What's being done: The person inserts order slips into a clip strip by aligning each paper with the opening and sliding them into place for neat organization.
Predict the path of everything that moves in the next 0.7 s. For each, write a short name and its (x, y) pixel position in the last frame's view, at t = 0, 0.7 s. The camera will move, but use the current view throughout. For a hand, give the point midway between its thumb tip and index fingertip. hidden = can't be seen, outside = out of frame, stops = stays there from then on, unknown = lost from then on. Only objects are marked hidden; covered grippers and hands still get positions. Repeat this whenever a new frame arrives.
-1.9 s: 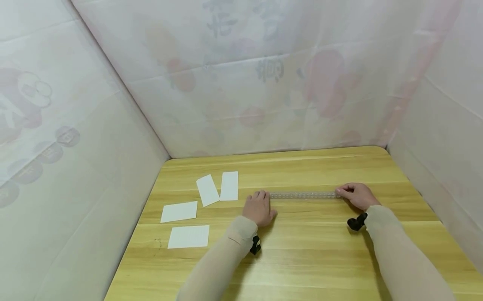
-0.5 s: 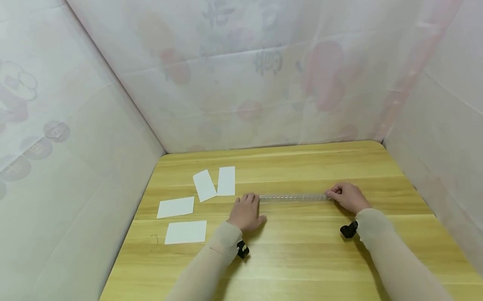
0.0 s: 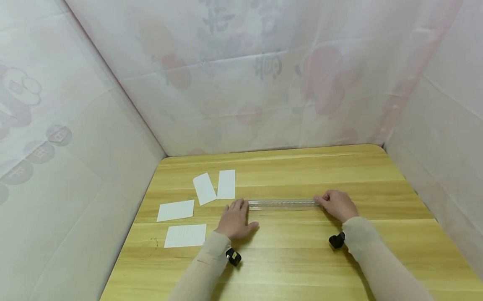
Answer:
clear plastic clip strip: (279, 204) (269, 205)
left hand: (260, 213) (250, 212)
right hand: (328, 202) (317, 203)

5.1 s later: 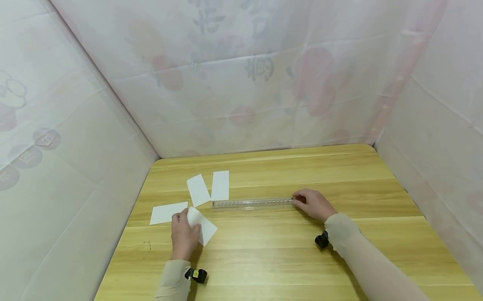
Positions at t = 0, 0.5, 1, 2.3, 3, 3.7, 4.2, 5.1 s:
white paper order slip: (200, 227) (210, 232) (209, 230) (205, 228) (205, 226) (205, 225) (206, 224) (212, 230)
left hand: (198, 218) (201, 219) (204, 228) (205, 225) (200, 220) (199, 218) (202, 219) (207, 221)

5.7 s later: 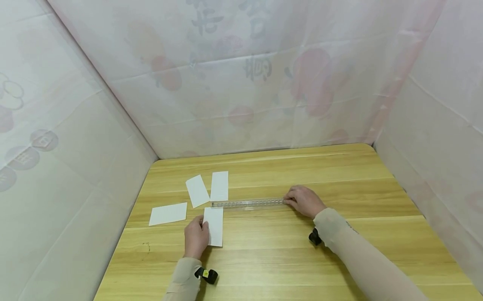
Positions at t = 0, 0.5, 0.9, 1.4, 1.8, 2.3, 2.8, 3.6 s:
white paper order slip: (214, 227) (215, 224) (217, 223) (218, 223) (220, 223) (224, 222) (227, 222) (232, 223)
left hand: (211, 220) (213, 219) (214, 219) (216, 218) (218, 217) (222, 216) (224, 215) (230, 216)

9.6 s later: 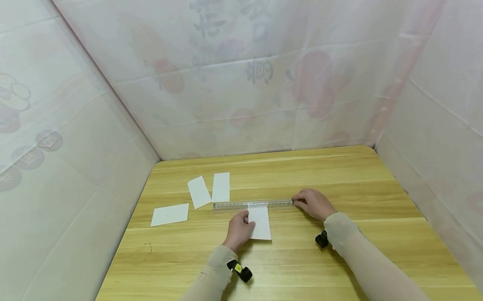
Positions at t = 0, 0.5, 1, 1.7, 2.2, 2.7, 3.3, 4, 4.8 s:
white paper order slip: (260, 222) (262, 221) (264, 221) (267, 221) (269, 221) (271, 221) (274, 221) (277, 221) (281, 222)
left hand: (258, 218) (260, 217) (263, 217) (267, 220) (269, 221) (270, 224) (271, 224) (274, 224) (280, 221)

